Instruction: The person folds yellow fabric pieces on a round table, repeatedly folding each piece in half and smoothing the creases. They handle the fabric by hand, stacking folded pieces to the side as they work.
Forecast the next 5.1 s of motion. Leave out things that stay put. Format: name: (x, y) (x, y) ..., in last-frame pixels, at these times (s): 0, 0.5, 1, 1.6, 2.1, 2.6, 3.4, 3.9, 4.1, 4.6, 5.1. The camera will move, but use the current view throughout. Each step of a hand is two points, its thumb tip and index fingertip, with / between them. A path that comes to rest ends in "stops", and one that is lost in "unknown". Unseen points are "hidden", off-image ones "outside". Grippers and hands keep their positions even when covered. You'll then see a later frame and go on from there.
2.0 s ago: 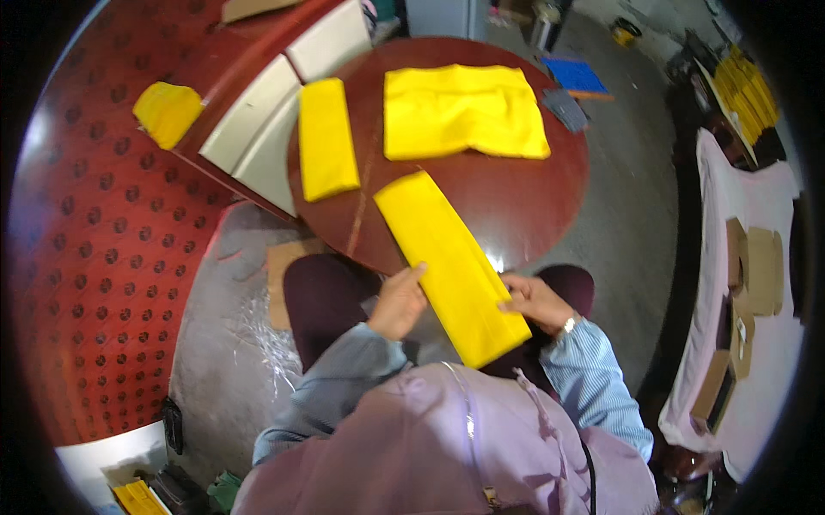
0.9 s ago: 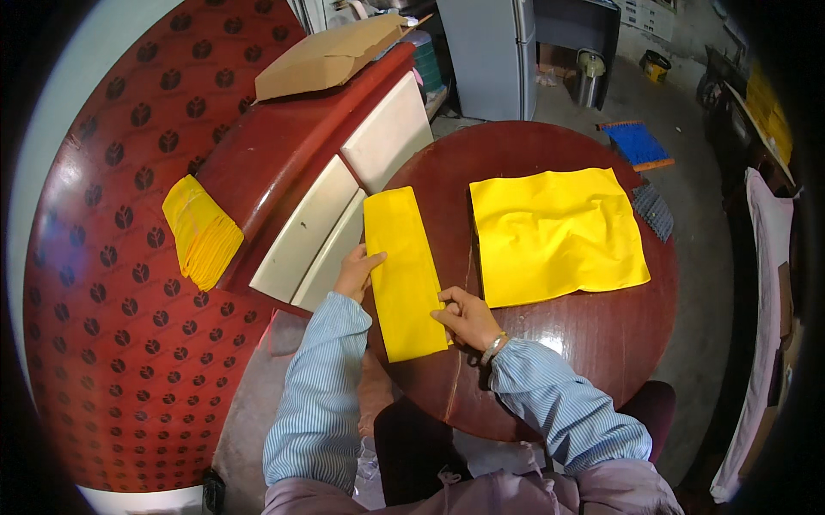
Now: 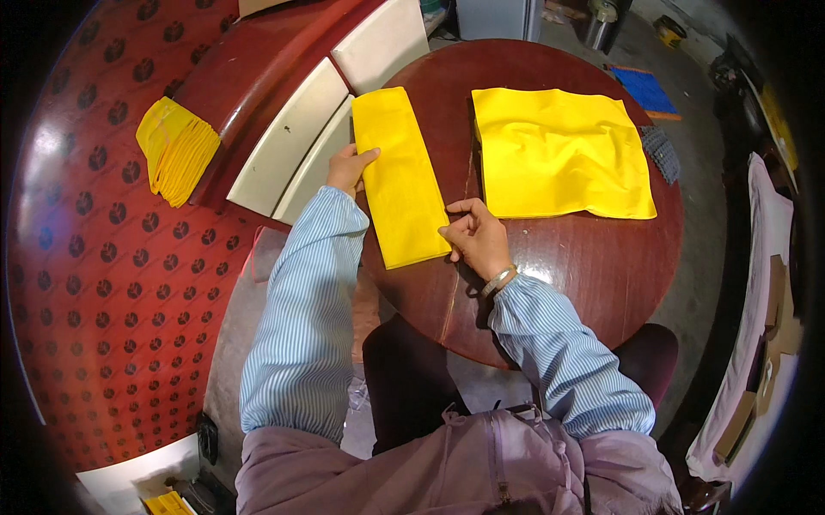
stack of flat yellow fabric sheets: (561, 153) (561, 153) (561, 153) (564, 157) (564, 169) (580, 195) (572, 195) stops
left hand: (378, 147)/(371, 146) (380, 194)/(361, 167) (469, 324)/(480, 312) (587, 230)/(598, 188) (562, 246)/(581, 214) (557, 272)/(584, 256) (581, 293)/(589, 273) (578, 288)/(586, 272) (581, 290)/(590, 275) (580, 287)/(586, 269) (582, 282)/(587, 268)
right hand: (442, 230)/(451, 215) (440, 227)/(449, 208) (651, 173)/(663, 157) (639, 175)/(646, 162) (614, 234)/(637, 205) (611, 303)/(614, 284) (599, 298)/(607, 290) stops

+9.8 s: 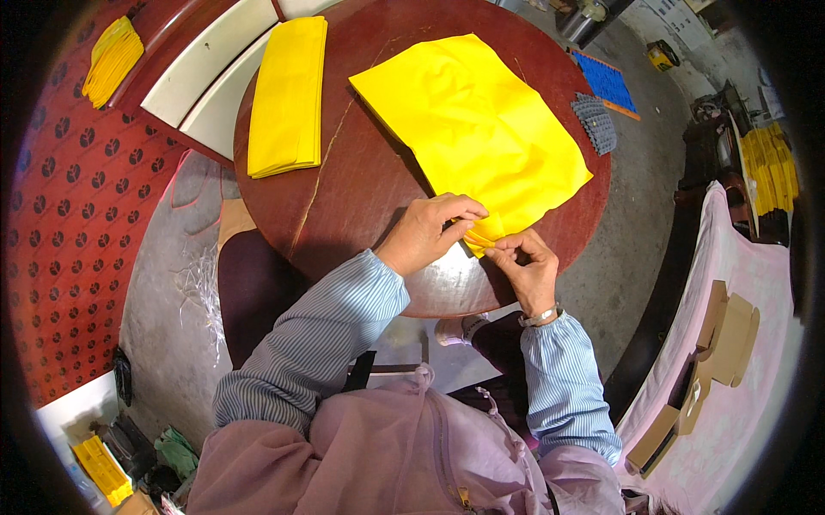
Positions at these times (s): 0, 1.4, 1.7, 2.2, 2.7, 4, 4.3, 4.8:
left hand: (467, 223)/(476, 212) (470, 236)/(476, 217) (469, 233)/(476, 218) (468, 225)/(475, 212) (466, 218)/(463, 211) (469, 238)/(473, 227) stops
right hand: (488, 252)/(495, 245) (519, 231)/(524, 229) (606, 149)/(615, 130) (570, 210)/(574, 202) (491, 252)/(497, 242) stops

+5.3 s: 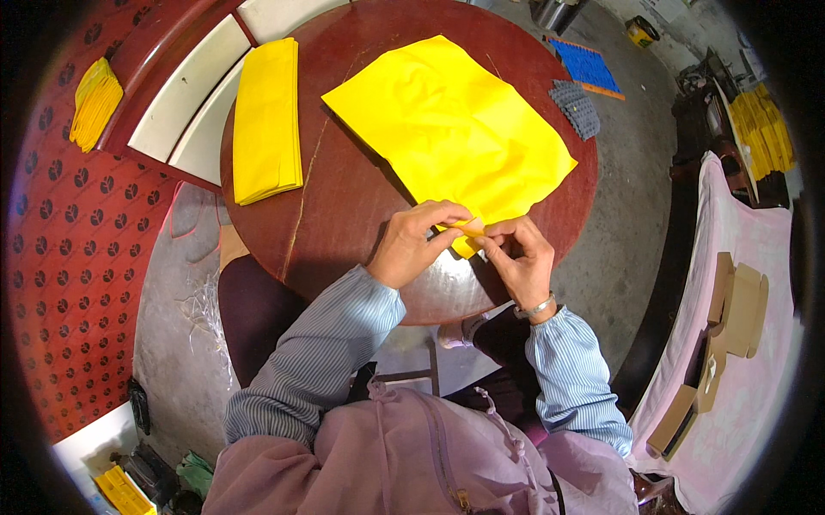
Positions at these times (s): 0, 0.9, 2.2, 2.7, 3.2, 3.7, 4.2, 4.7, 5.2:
left hand: (459, 234)/(460, 218) (450, 232)/(460, 228) (454, 220)/(463, 223) (445, 235)/(463, 229) (442, 241)/(463, 229) (446, 245)/(463, 230) (445, 244)/(462, 230) (455, 239)/(462, 225) (448, 227)/(451, 224)

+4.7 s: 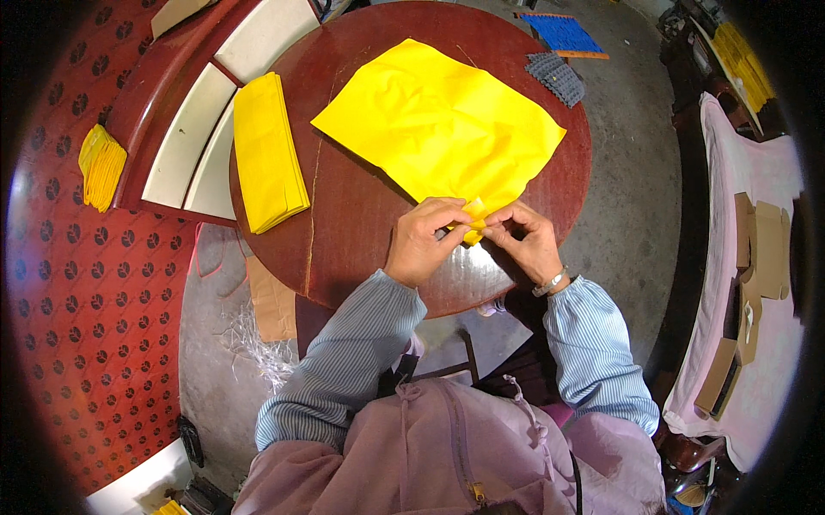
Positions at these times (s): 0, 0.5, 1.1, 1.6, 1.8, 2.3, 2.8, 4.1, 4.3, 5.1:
left hand: (461, 229)/(465, 214) (452, 219)/(454, 215) (456, 226)/(459, 216) (450, 220)/(443, 221) (445, 220)/(449, 217) (450, 214)/(461, 214) (454, 224)/(463, 213) stops
right hand: (484, 233)/(488, 227) (484, 238)/(488, 229) (480, 230)/(486, 223) (559, 106)/(560, 92) (558, 109)/(560, 92) (491, 242)/(487, 230) (484, 233)/(488, 222) stops

